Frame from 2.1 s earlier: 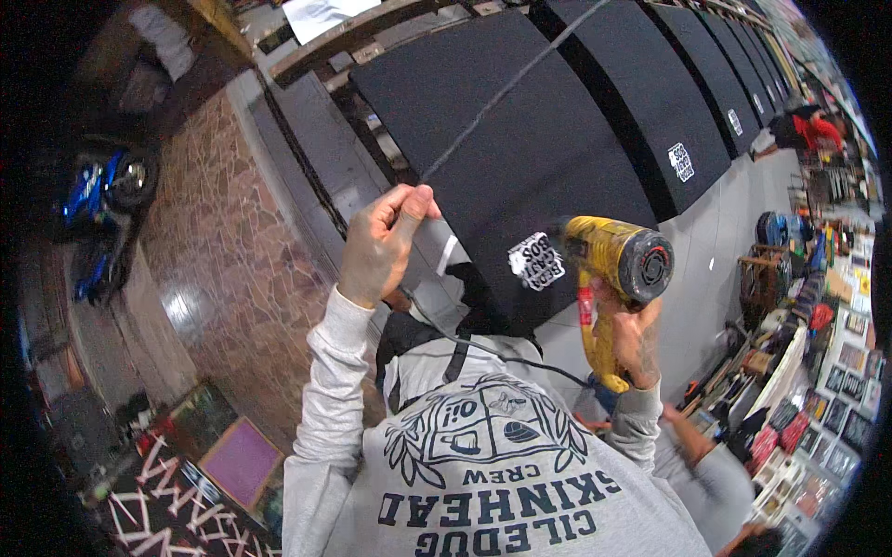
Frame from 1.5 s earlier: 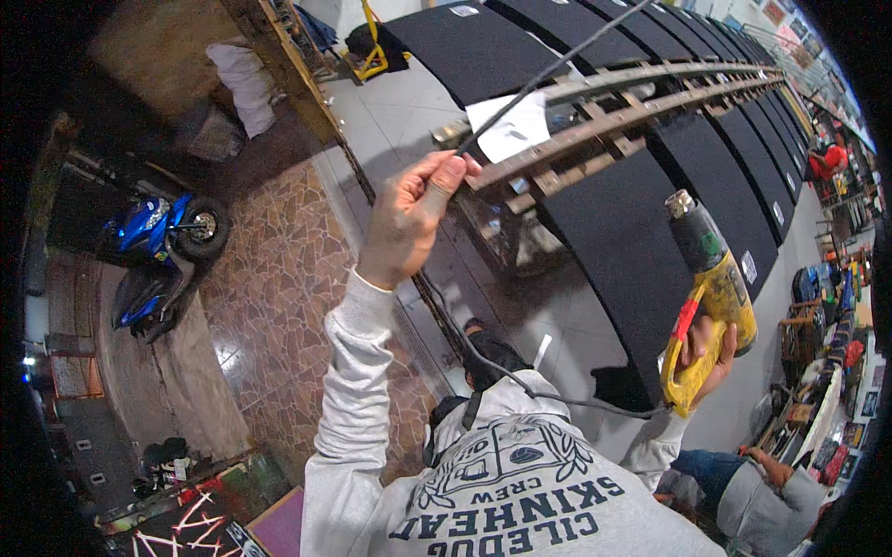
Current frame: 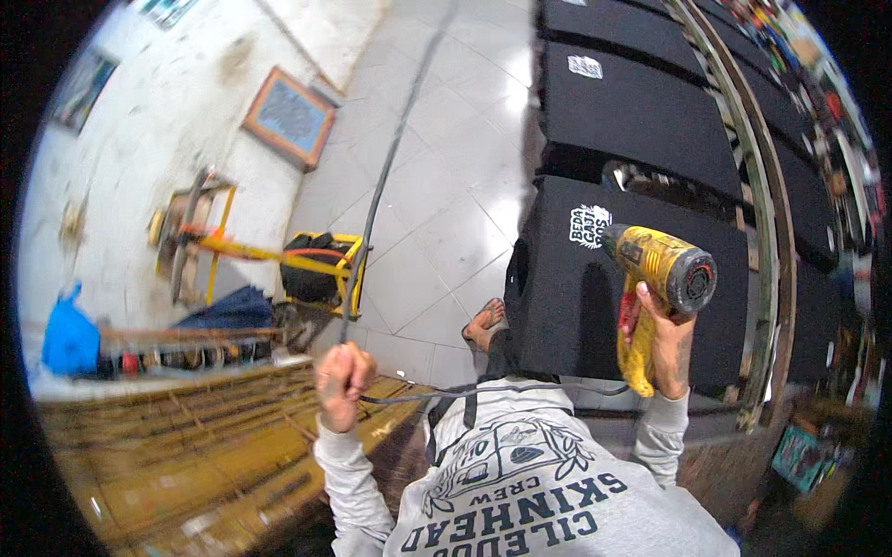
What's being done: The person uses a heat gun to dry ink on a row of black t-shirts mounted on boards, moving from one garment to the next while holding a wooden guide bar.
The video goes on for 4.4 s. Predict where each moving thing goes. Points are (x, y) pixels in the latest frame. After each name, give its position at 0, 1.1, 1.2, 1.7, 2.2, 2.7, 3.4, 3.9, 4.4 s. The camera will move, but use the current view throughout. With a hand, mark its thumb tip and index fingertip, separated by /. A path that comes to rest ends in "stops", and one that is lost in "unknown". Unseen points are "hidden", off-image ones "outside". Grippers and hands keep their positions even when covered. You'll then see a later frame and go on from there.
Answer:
yellow heat gun: (655, 265) (633, 262) (648, 264) (641, 258) (635, 259) (633, 271) (640, 258) (634, 254) (638, 237)
long power cord: (360, 265) (387, 111) (394, 120) (379, 130) (401, 144) (413, 155) (425, 168) (414, 167) (420, 172)
left hand: (338, 349)/(354, 380) (363, 127)/(370, 149) (370, 142)/(371, 167) (361, 149)/(365, 169) (406, 183)/(393, 203) (408, 194)/(398, 216) (419, 214)/(407, 235) (408, 210)/(398, 234) (412, 209)/(399, 233)
right hand: (641, 287)/(642, 286) (621, 274)/(642, 274) (620, 274)/(645, 281) (612, 275)/(656, 270) (610, 283)/(655, 261) (611, 287)/(653, 276) (615, 279)/(660, 263) (611, 275)/(656, 259) (614, 254)/(657, 245)

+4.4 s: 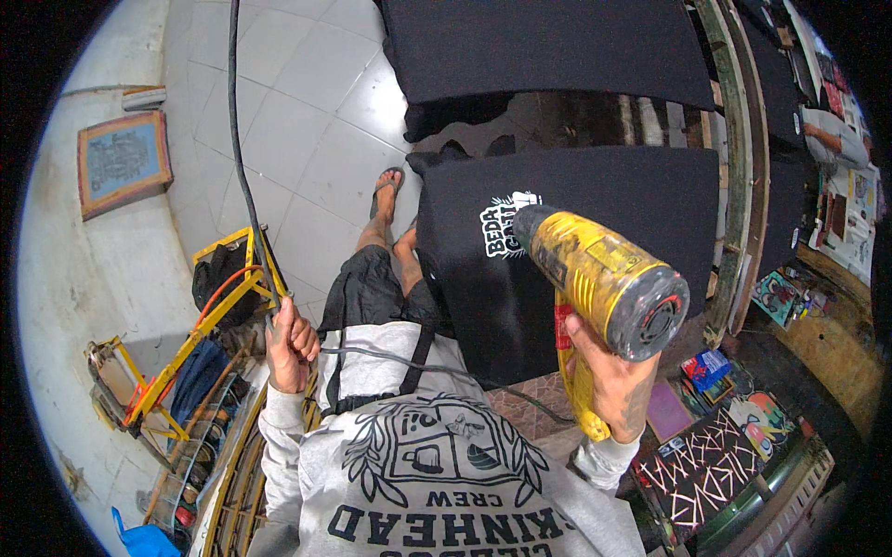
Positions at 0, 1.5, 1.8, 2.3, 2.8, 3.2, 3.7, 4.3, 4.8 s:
yellow heat gun: (596, 274) (623, 248) (616, 255) (583, 260) (560, 266) (549, 283) (546, 326) (549, 333) (604, 319)
long power cord: (258, 237) (249, 243) (242, 243) (243, 248) (244, 244) (239, 246) (252, 241) stops
right hand: (566, 329)/(624, 273) (586, 290)/(618, 266) (580, 298)/(611, 272) (544, 312)/(580, 275) (523, 319)/(567, 274) (522, 333)/(575, 277) (516, 375)/(586, 308) (526, 379)/(586, 328) (565, 364)/(600, 336)

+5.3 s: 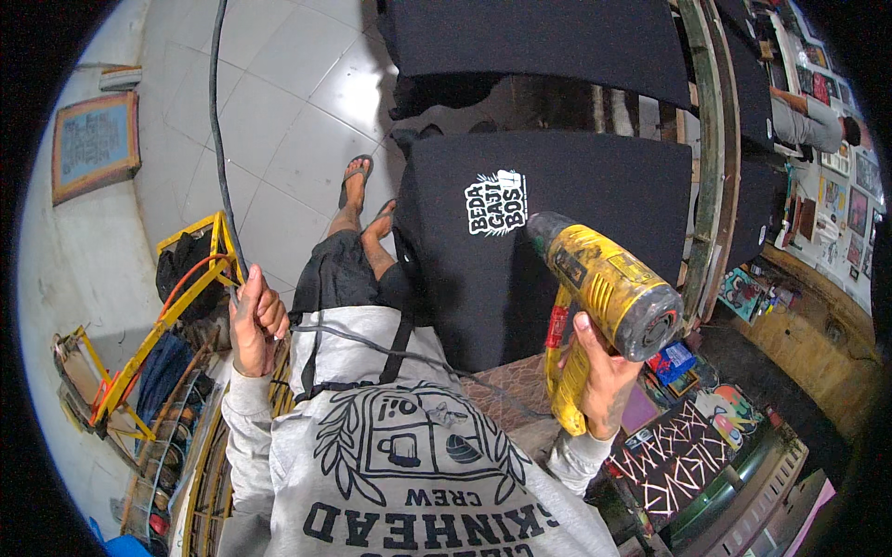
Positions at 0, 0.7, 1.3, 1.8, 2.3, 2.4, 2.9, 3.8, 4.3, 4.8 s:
yellow heat gun: (599, 281) (603, 244) (593, 228) (564, 238) (553, 277) (544, 287) (575, 301) (546, 275) (550, 245) (585, 228)
right hand: (572, 324)/(597, 300) (582, 284)/(609, 256) (563, 270)/(595, 240) (528, 292)/(566, 248) (518, 326)/(577, 269) (516, 336)/(577, 278) (553, 342)/(597, 302) (515, 326)/(570, 271) (529, 293)/(572, 246) (571, 263)/(601, 226)

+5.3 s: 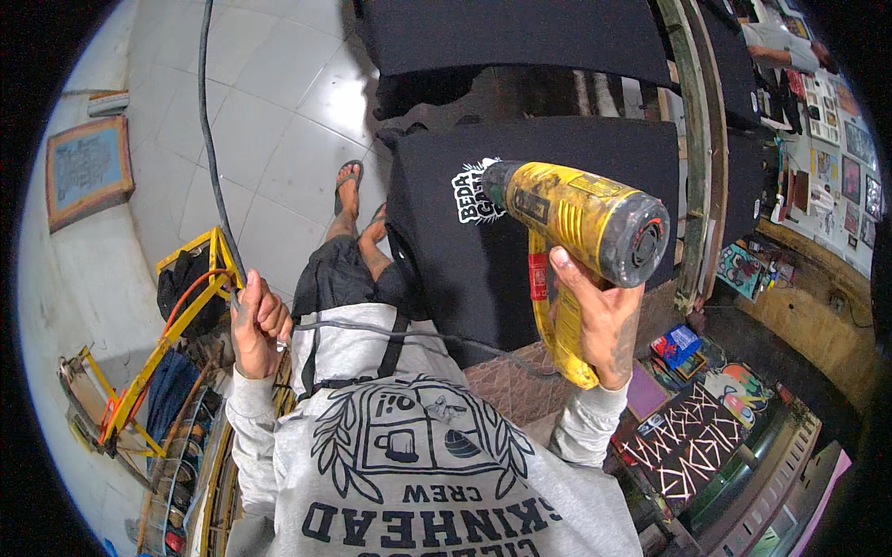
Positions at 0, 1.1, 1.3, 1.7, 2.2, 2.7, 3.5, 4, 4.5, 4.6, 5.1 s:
yellow heat gun: (571, 217) (585, 267) (547, 272) (578, 204) (533, 221) (526, 261) (591, 197) outside outside outside outside
long power cord: (223, 216) (260, 149) (264, 149) (302, 172) (299, 178) (312, 187) (327, 186) outside hidden hidden hidden
left hand: (244, 272)/(256, 317) (285, 244)/(285, 297) (293, 248)/(292, 300) (335, 280)/(323, 328) (332, 278)/(324, 325) (342, 283)/(335, 329) (347, 292)/(345, 342) (291, 308)/(304, 302) unknown
right hand: (556, 254)/(583, 225) (546, 308)/(581, 269) (528, 314)/(568, 266) (542, 246)/(588, 195) (509, 266)/(565, 192) (501, 312)/(554, 244) (575, 233)/(604, 196) (193, 13)/outside (172, 26)/outside (162, 34)/outside outside

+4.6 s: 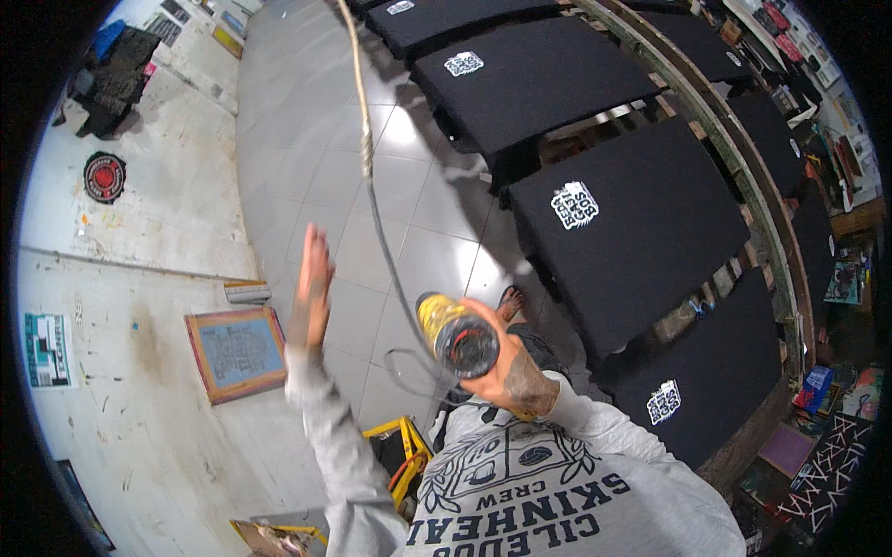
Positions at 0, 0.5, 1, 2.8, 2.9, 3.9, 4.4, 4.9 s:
yellow heat gun: (453, 334) (528, 243) (589, 237) (576, 222) (580, 223) (582, 219) (603, 216) (611, 214)
long power cord: (382, 244) (392, 102) (501, 73) (515, 76) stops
left hand: (313, 270)/(310, 236) (395, 33)/(420, 28) (532, 106)/(522, 141) (554, 113)/(543, 134) stops
right hand: (461, 375)/(470, 299) (513, 286)/(551, 225) (555, 233)/(606, 254) (537, 196)/(565, 225) (536, 197)/(565, 225) (553, 202)/(577, 227) (571, 201)/(585, 213) (578, 200)/(595, 215)

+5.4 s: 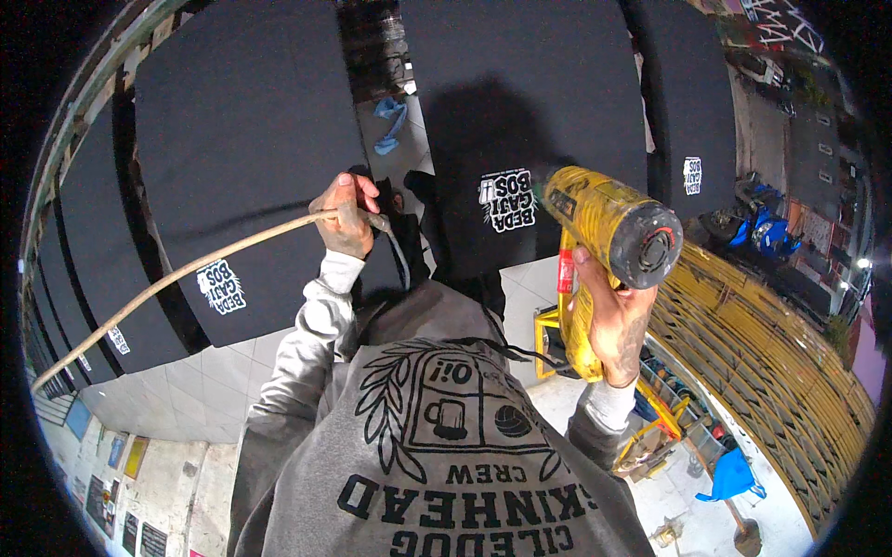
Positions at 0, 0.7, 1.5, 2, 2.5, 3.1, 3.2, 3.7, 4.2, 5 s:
yellow heat gun: (606, 223) (561, 226) (560, 228) (562, 241) (559, 266) (552, 273) (553, 276) (594, 281) (607, 257) (593, 221)
right hand: (579, 260)/(597, 241) (544, 269)/(562, 247) (533, 278)/(558, 243) (533, 294)/(560, 260) (527, 316)/(570, 271) (521, 326)/(573, 264) (518, 330)/(572, 267) (560, 323)/(592, 291) (582, 293)/(604, 268) (569, 259)/(591, 228)

